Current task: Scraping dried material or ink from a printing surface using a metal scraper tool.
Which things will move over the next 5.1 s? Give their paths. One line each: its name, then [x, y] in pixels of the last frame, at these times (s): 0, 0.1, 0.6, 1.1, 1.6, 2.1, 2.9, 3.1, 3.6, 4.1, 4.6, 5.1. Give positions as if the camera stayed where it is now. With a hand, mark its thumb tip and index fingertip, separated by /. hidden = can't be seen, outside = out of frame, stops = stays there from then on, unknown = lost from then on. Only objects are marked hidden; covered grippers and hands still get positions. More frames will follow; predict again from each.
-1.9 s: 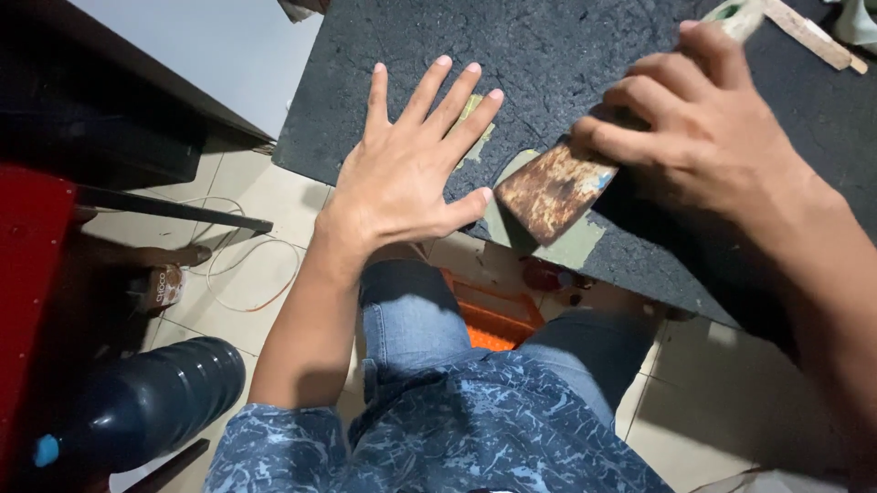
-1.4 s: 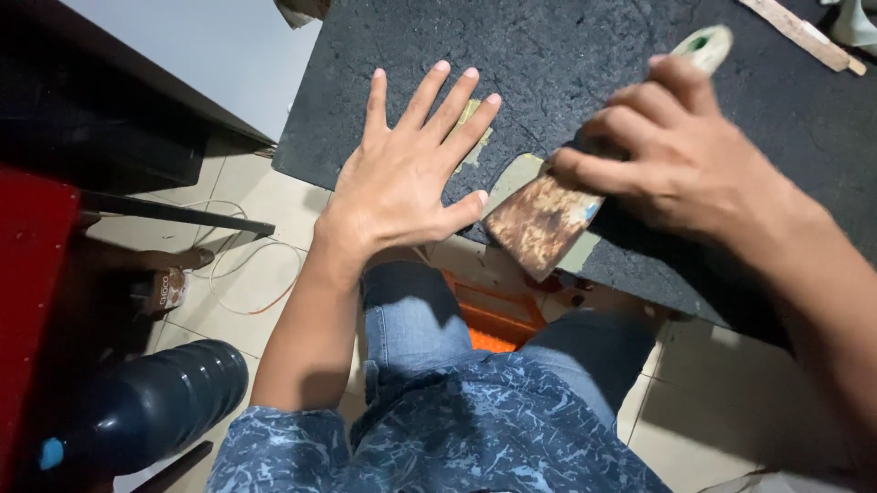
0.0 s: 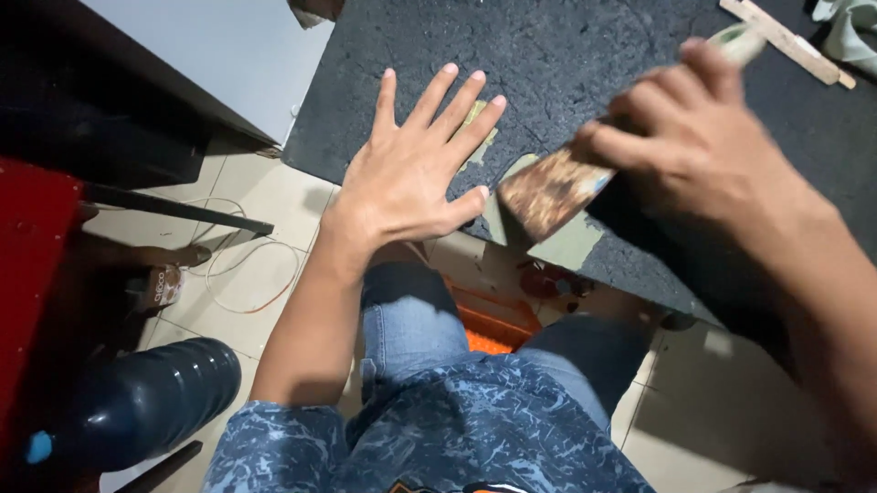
rusty metal scraper with pale handle: [584, 162] [599, 164] [601, 175] [578, 176] [575, 168] [567, 177] [568, 170] [577, 174] [554, 187] stops
left hand: [485, 190]/[502, 98] [486, 177]/[502, 103] [506, 211]/[492, 119] [490, 211]/[490, 132] [484, 245]/[493, 214] [473, 229]/[487, 223] [469, 226]/[469, 232] [457, 221]/[499, 223] [465, 236]/[462, 221] [485, 242]/[468, 222] [494, 237]/[474, 215] [497, 237]/[480, 201]
right hand: [626, 126]/[587, 139] [630, 125]/[596, 132] [615, 138]/[588, 135] [568, 144]/[552, 145] [568, 143]/[547, 136] [554, 152]/[540, 141] [536, 146]/[542, 131] [569, 130]/[556, 136] [546, 127]/[529, 149] [557, 131]/[528, 141] [558, 146]/[529, 153] [565, 144]/[537, 151]

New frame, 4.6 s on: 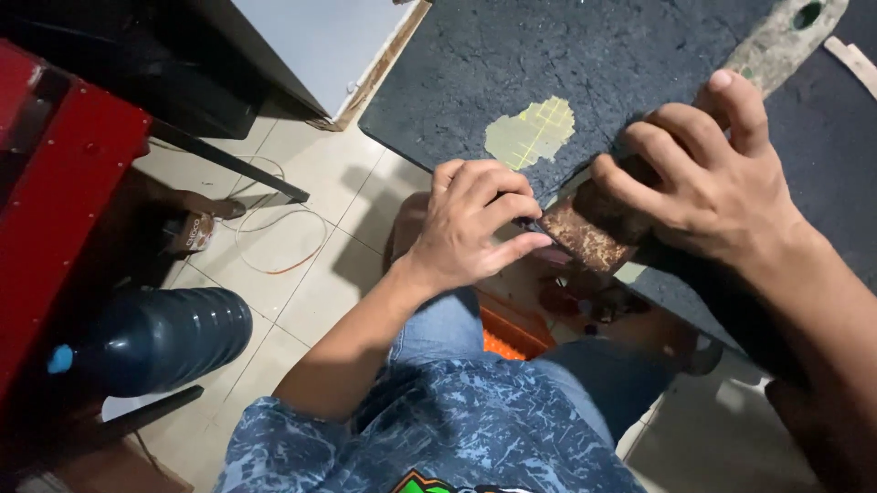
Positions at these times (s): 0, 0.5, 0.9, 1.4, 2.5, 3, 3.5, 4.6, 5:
rusty metal scraper with pale handle: [617, 203] [623, 202] [654, 186] [619, 211] [618, 209] [636, 191] [665, 260] [631, 277] [667, 311]
left hand: [553, 238]/[536, 213] [556, 238]/[546, 200] [526, 241]/[549, 225] [536, 238]/[530, 213] [546, 235]/[537, 215] [543, 219]/[539, 206] [551, 214]/[561, 204] [542, 227]/[538, 224] [555, 239]/[549, 237]
right hand: [637, 159]/[605, 162] [646, 159]/[615, 161] [666, 117]/[643, 134] [651, 163]/[609, 160] [645, 166]/[610, 161] [656, 120]/[631, 132] [702, 315]/[722, 219] [695, 340]/[670, 288] [713, 408]/[719, 351]

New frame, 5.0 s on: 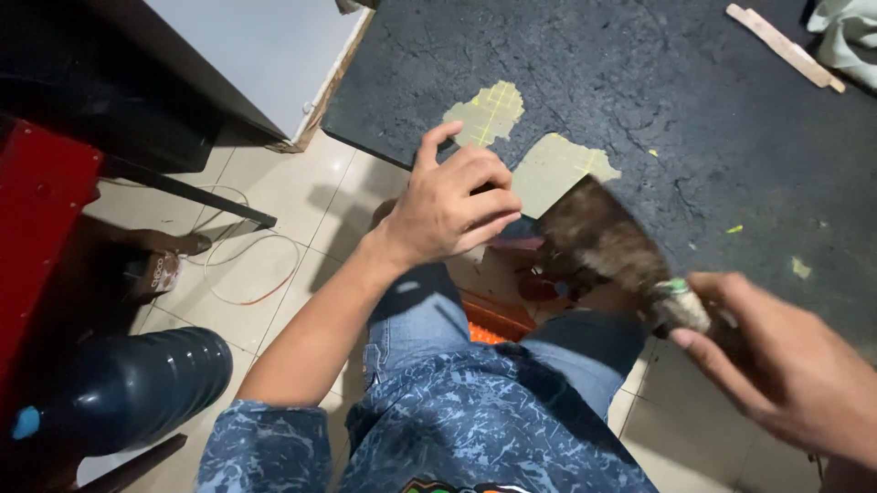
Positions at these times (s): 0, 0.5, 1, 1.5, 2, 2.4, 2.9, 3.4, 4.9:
rusty metal scraper with pale handle: [630, 263] [574, 275] [562, 269] [579, 282] [572, 282] [564, 274] [561, 270] [567, 270] [593, 247]
left hand: [520, 209]/[514, 207] [507, 201]/[514, 205] [499, 212]/[505, 211] [518, 204]/[513, 211] [506, 204]/[509, 208] [500, 204]/[506, 210] [501, 199]/[496, 205] [490, 211]/[492, 194] [492, 198]/[490, 205]
right hand: [682, 343]/[681, 292] [607, 339]/[590, 295] [595, 341]/[577, 274] [619, 351]/[592, 298] [615, 345]/[586, 294] [606, 338]/[579, 286] [599, 334]/[573, 284] [603, 334]/[579, 287] [669, 297]/[623, 267]

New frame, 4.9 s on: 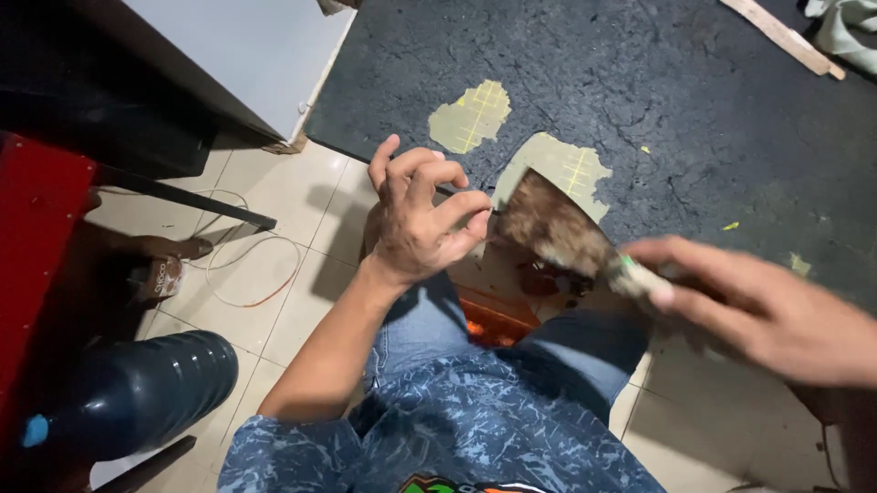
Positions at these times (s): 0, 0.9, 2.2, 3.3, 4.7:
rusty metal scraper with pale handle: [586, 248] [568, 231] [555, 236] [554, 237] [566, 272]
left hand: [482, 201]/[480, 208] [481, 206]/[480, 210] [467, 200]/[467, 202] [463, 198]/[462, 196] [468, 196]/[489, 196]
right hand: [663, 298]/[617, 267] [631, 301]/[584, 224] [611, 296]/[576, 238] [623, 275]/[564, 216] [585, 314]/[578, 311]

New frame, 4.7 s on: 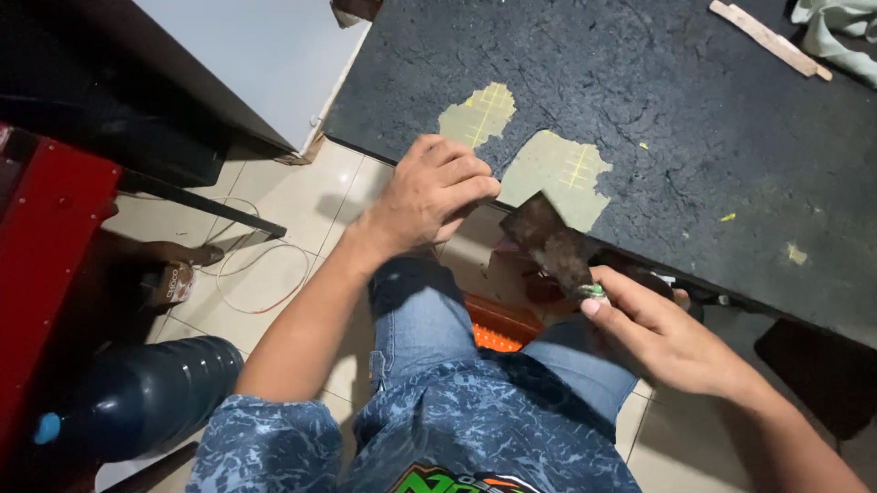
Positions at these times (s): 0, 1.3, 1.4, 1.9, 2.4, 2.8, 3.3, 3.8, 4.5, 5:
rusty metal scraper with pale handle: [569, 264] [558, 271] [595, 291] [587, 218] [566, 222] [549, 221] [547, 219] [585, 201] [557, 252] [560, 237]
left hand: [474, 191]/[494, 191] [479, 198]/[479, 189] [466, 209]/[482, 186] [491, 203]/[492, 179] [483, 189]/[479, 188] [480, 184]/[470, 191] [479, 187]/[469, 190] [462, 178]/[471, 137] [480, 193]/[469, 197] [458, 172]/[469, 137]
right hand: [588, 304]/[581, 303] [583, 297]/[554, 287] [635, 333]/[598, 290] [635, 260]/[607, 206] [620, 281]/[586, 210] [623, 275]/[569, 203] [586, 285]/[589, 234] [626, 266]/[607, 202] [644, 299]/[590, 248] [595, 289]/[610, 233]

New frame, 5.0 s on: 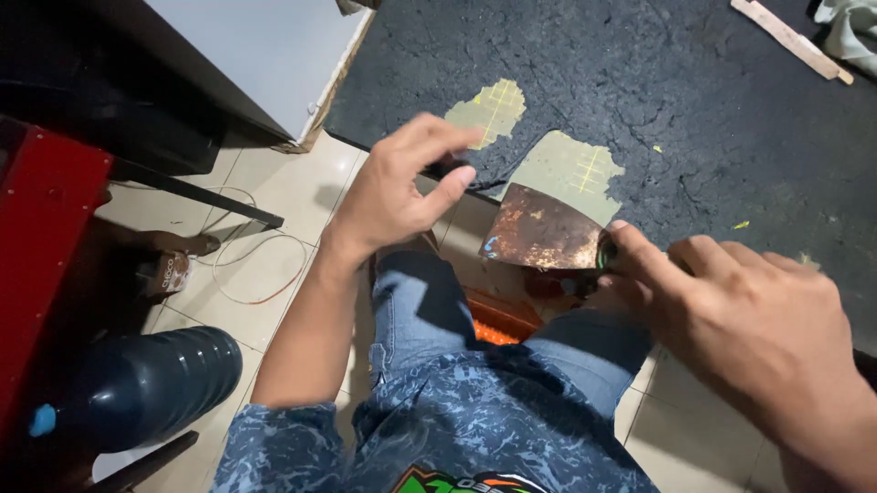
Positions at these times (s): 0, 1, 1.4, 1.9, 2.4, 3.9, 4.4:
rusty metal scraper with pale handle: [574, 242] [612, 206] [643, 165] [658, 132] [621, 140] [637, 145] [644, 106]
left hand: [471, 174]/[482, 138] [552, 142]/[543, 126] [536, 120]/[529, 121] [525, 121]/[533, 131] [505, 127]/[531, 133] [549, 116]/[526, 118] [546, 111]/[524, 113]
right hand: [608, 297]/[626, 240] [660, 238]/[635, 186] [659, 189]/[688, 144] [666, 161]/[736, 121] [661, 173]/[665, 133] [675, 177]/[665, 126] [665, 151]/[674, 83]

